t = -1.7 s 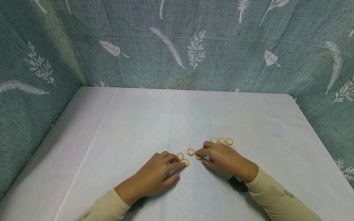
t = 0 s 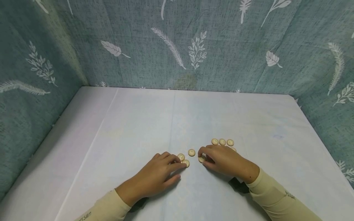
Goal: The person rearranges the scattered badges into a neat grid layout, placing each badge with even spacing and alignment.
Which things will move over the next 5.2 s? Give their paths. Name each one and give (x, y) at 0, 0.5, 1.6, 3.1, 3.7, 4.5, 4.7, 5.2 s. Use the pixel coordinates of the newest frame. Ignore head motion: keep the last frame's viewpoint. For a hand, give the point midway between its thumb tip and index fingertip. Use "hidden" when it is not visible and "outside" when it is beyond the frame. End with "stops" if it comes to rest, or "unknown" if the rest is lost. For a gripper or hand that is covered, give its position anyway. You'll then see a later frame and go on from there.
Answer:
round gold badge: (202, 160) (202, 159) (205, 158) (211, 152) (213, 150) stops
right hand: (197, 160) (197, 160) (200, 159) (206, 152) (208, 152) (210, 152) stops

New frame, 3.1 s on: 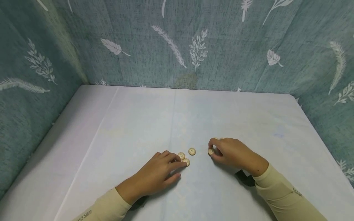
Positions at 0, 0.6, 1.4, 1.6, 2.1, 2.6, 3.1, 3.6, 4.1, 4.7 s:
right hand: (206, 151) (208, 151) (210, 151) (211, 151) (212, 151) (212, 151) (211, 151) (205, 149) (202, 149) (196, 152)

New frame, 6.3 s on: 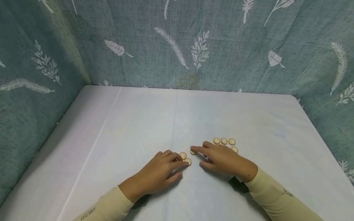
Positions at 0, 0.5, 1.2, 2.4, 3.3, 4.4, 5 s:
round gold badge: (194, 151) (195, 153) (199, 157) (200, 157) (200, 157) (202, 158) (205, 154)
right hand: (191, 156) (192, 157) (195, 158) (194, 157) (195, 158) (198, 158) (201, 154)

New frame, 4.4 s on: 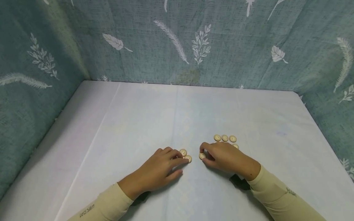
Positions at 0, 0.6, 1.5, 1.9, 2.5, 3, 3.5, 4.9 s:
round gold badge: (202, 156) (205, 152) (211, 144) (212, 142) (217, 137) (221, 134) (224, 130) (230, 131)
right hand: (198, 155) (201, 151) (206, 144) (208, 143) (213, 138) (216, 135) (219, 132) (225, 131)

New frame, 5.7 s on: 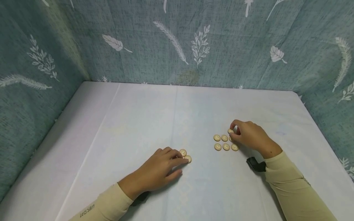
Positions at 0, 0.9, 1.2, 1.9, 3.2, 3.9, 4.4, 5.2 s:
right hand: (225, 133) (225, 132) (224, 132) (220, 130) (204, 136) (193, 139) (190, 145) (182, 156)

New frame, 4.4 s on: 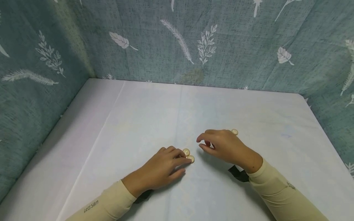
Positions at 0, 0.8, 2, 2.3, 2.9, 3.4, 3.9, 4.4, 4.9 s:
round gold badge: (186, 152) (186, 153) (191, 152) (192, 153) (193, 152) stops
right hand: (194, 145) (185, 155) (188, 155) (188, 154) (189, 154) (190, 153) stops

